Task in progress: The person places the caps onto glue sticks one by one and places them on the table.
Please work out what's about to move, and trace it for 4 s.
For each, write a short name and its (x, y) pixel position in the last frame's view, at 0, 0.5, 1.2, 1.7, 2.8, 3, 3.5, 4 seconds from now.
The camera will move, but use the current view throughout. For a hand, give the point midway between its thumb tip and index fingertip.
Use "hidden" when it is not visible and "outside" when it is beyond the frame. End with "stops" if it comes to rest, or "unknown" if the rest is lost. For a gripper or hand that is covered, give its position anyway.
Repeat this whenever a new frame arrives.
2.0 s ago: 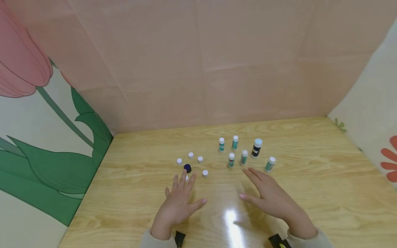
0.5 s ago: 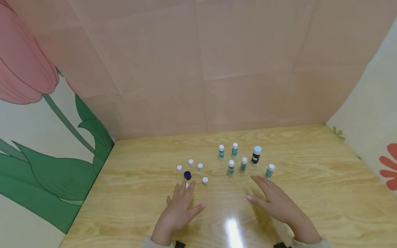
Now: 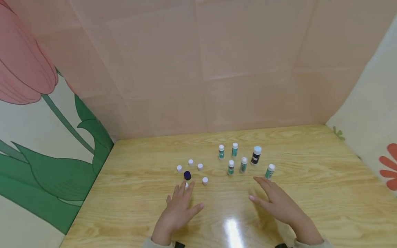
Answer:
right hand: (262, 186) (265, 185) (269, 185) (273, 184) (279, 182) (279, 182) (283, 182) (284, 180)

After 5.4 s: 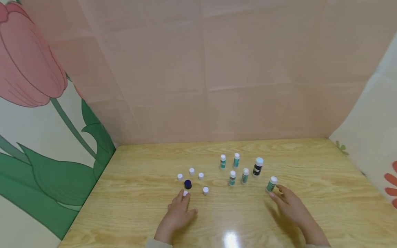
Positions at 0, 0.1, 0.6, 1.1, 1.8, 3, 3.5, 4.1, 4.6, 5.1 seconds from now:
small white cap: (185, 194) (185, 194) (185, 193) (188, 198) (187, 203) (188, 207) (189, 207) (190, 207) stops
green and white glue stick: (271, 185) (271, 185) (271, 184) (271, 184) (270, 183) (268, 188) (268, 190) (266, 191) (265, 192) (263, 195)
right hand: (284, 188) (283, 188) (282, 184) (280, 183) (279, 184) (278, 187) (278, 188) (276, 188) (273, 188) (271, 191)

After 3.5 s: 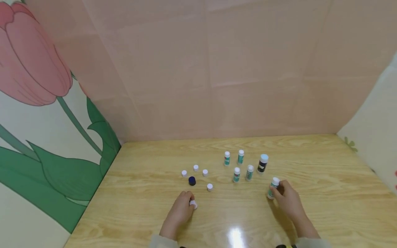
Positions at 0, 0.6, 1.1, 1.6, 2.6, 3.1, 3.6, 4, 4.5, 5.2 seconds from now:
small white cap: (194, 204) (194, 204) (195, 203) (197, 203) (201, 204) (202, 205) (203, 204) stops
green and white glue stick: (273, 187) (271, 189) (269, 189) (267, 192) (266, 194) (263, 194) (262, 195) (261, 195) (260, 196) (257, 198)
left hand: (205, 203) (206, 202) (207, 201) (208, 202) (212, 203) (213, 203) stops
right hand: (284, 185) (281, 185) (278, 186) (276, 189) (274, 192) (272, 193) (272, 194) (271, 195) (269, 196) (267, 199)

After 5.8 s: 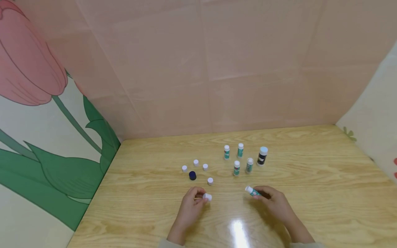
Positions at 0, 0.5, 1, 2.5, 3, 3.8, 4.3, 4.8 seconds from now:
green and white glue stick: (254, 192) (252, 193) (251, 194) (247, 197) (247, 198) (245, 199) (244, 200) (242, 201)
right hand: (263, 192) (262, 193) (261, 195) (257, 197) (256, 199) (255, 201) (253, 202) (252, 203)

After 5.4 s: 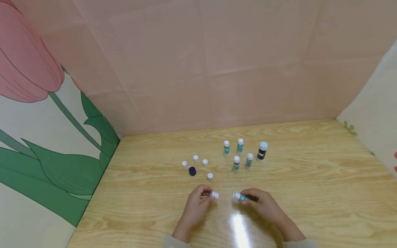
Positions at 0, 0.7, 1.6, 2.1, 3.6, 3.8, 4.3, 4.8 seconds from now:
small white cap: (215, 195) (215, 195) (215, 196) (217, 196) (220, 197) stops
green and white glue stick: (241, 197) (240, 198) (238, 199) (237, 199) (235, 200) stops

